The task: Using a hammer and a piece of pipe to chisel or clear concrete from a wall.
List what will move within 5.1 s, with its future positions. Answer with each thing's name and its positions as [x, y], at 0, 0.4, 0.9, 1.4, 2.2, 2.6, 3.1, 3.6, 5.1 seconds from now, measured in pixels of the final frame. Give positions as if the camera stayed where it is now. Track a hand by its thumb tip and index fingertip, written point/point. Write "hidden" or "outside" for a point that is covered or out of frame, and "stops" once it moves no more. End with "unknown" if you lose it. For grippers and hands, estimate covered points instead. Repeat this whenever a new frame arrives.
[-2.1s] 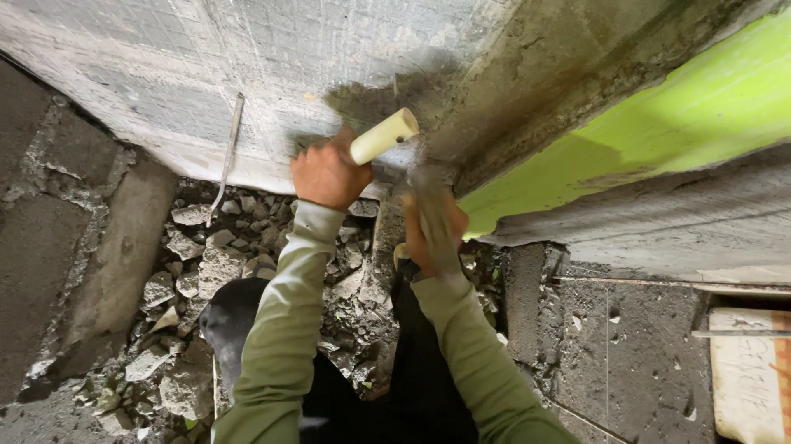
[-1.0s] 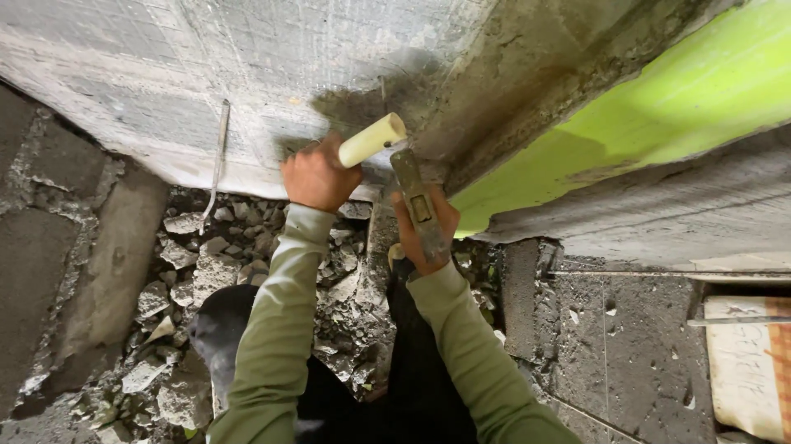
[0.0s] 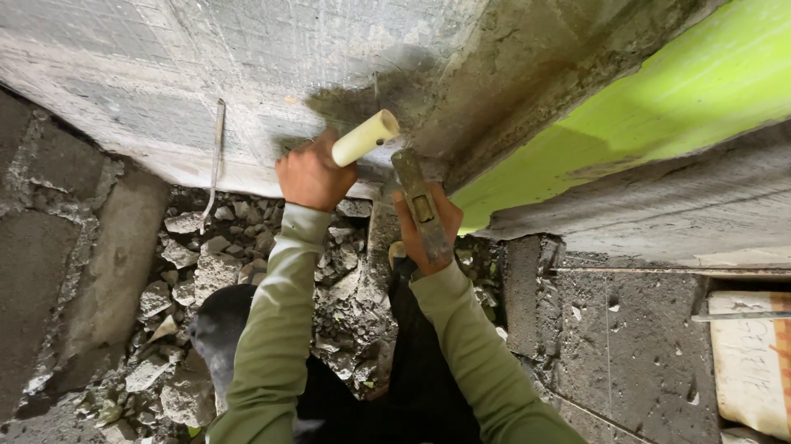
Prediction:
claw hammer with wooden handle: [421, 207] [421, 209] [421, 209] [419, 253] [419, 212] [420, 213] [423, 216] [425, 216] [443, 225]
right hand: [396, 191]/[406, 192] [398, 191]/[407, 192] [397, 191]/[407, 202] [392, 227]/[399, 219] [393, 192]/[402, 194] [395, 191]/[402, 197] [396, 191]/[405, 189] [398, 191]/[407, 182] [396, 185]/[410, 195]

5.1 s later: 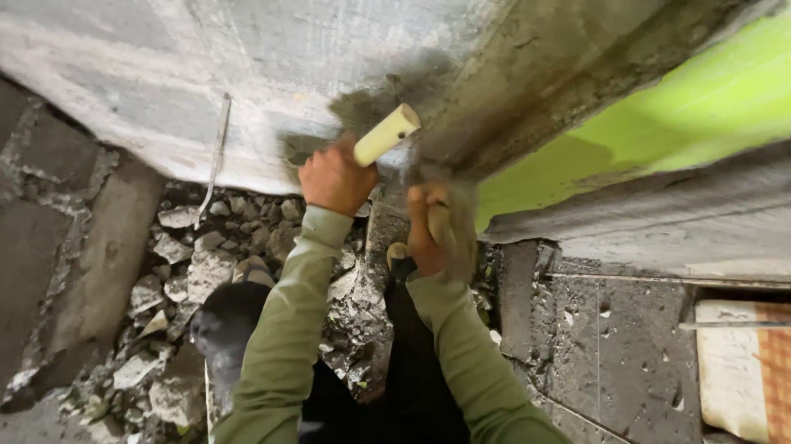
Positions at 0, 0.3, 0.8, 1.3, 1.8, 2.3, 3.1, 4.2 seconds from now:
claw hammer with wooden handle: [452, 229] [410, 222] [433, 214] [431, 221] [414, 200] [446, 207] [431, 202] [433, 183]
right hand: [408, 188]/[419, 199] [400, 198]/[400, 195] [396, 202]/[410, 183] [389, 192]/[399, 190] [386, 192]/[399, 193] [403, 188]/[412, 195] [402, 196]/[413, 197] [408, 183]/[416, 185]

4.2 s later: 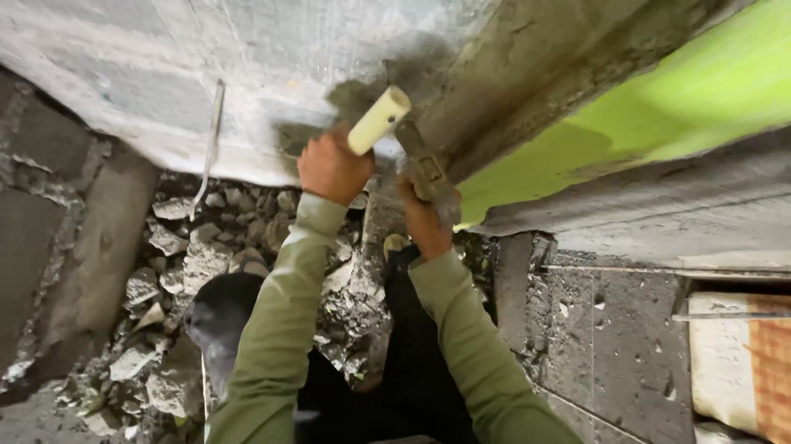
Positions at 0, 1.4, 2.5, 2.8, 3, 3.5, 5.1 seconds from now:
claw hammer with wooden handle: [428, 171] [432, 226] [443, 186] [433, 187] [428, 202] [412, 182] [405, 182]
right hand: [403, 171]/[411, 173] [394, 188]/[406, 202] [404, 181]/[415, 192] [405, 182]/[416, 192] [401, 185]/[415, 197] [391, 174]/[400, 178] [388, 172]/[395, 179]

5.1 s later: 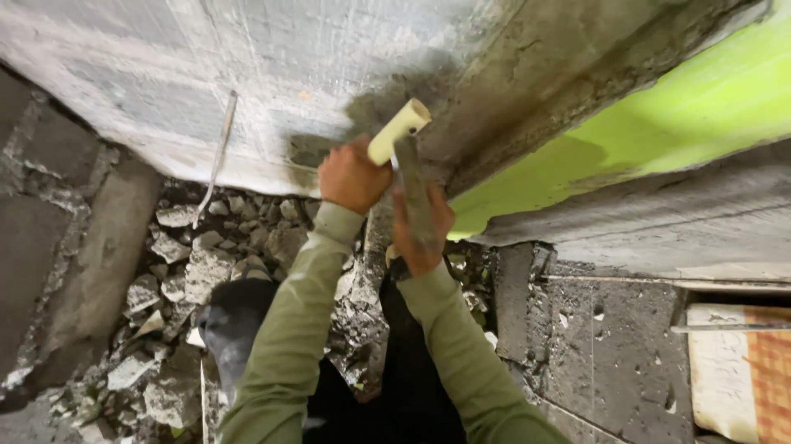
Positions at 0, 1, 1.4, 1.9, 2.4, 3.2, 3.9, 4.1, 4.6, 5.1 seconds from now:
cream plastic pipe with red stripe: [392, 138] [396, 136] [400, 134] [400, 133] [401, 134] [392, 139] [373, 141] [371, 131] [390, 152] [368, 139]
claw hammer with wooden handle: [415, 192] [434, 185] [455, 207] [441, 179] [469, 206] [457, 201] [410, 224] [390, 192] [527, 210] [508, 198]
right hand: [399, 183]/[406, 190] [403, 185]/[412, 192] [416, 184]/[423, 192] [402, 183]/[419, 183] [416, 180]/[420, 198] [398, 183]/[409, 187] [400, 197]/[406, 197] [384, 203]/[401, 185] [450, 228]/[493, 199] [462, 204]/[444, 213]

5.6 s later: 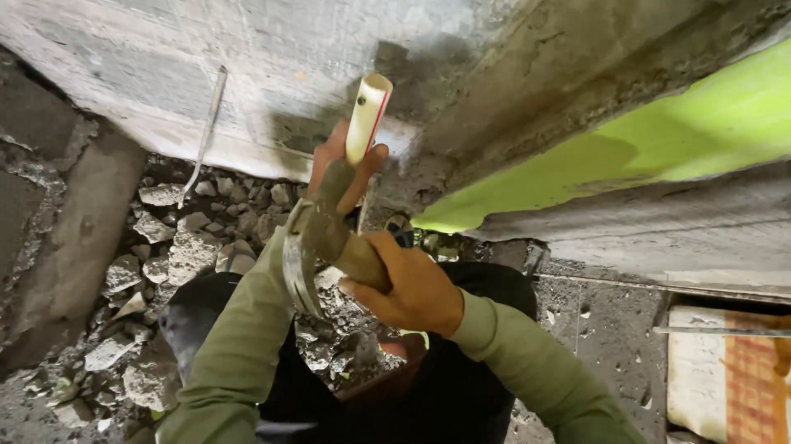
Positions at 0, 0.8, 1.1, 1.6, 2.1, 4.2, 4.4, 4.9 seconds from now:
cream plastic pipe with red stripe: [365, 126] [361, 128] [360, 128] [372, 113] [373, 120] [374, 119] [384, 108] [365, 119]
claw hammer with wooden handle: [319, 234] [308, 240] [312, 246] [372, 193] [323, 207] [346, 205] [359, 194] [359, 229]
left hand: [385, 146]/[369, 137] [392, 141]/[369, 138] [398, 146]/[371, 133] [378, 140]/[367, 131] [378, 146]/[363, 123] [372, 130]/[377, 136] [379, 139]/[386, 143] [377, 141]/[357, 122]
right hand: [344, 294]/[360, 245] [336, 294]/[346, 250] [336, 294]/[345, 244] [366, 249]/[388, 229] [345, 275]/[359, 239] [366, 272]/[378, 239] [372, 253]/[388, 228] [375, 280]/[381, 232]

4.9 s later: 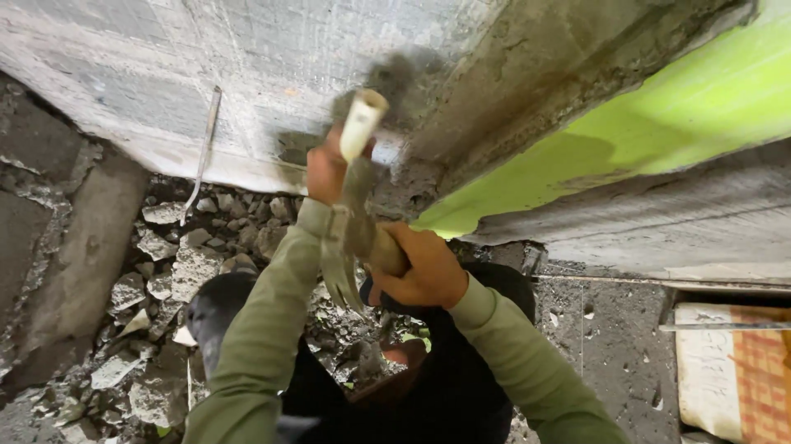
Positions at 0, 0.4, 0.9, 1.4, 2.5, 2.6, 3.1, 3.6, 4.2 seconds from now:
cream plastic pipe with red stripe: [358, 128] [347, 127] [352, 121] [354, 124] [356, 124] [355, 130] [363, 124] [384, 129] [385, 128]
claw hammer with wooden handle: [353, 229] [318, 246] [251, 210] [302, 159] [330, 155] [270, 207] [258, 234] [307, 194] [491, 188]
left hand: [370, 149]/[351, 131] [380, 141]/[360, 153] [384, 144]/[369, 155] [386, 152]/[371, 165] [376, 144]/[370, 148] [376, 143]/[359, 149] [380, 144]/[363, 123] [393, 141]/[385, 144] [390, 147]/[364, 136]
right hand: [370, 278]/[374, 232] [337, 288]/[346, 247] [293, 322]/[275, 228] [313, 231]/[315, 168] [346, 248]/[335, 208] [316, 297]/[301, 247] [316, 304]/[295, 268] [325, 282]/[315, 231] [433, 207]/[442, 190]

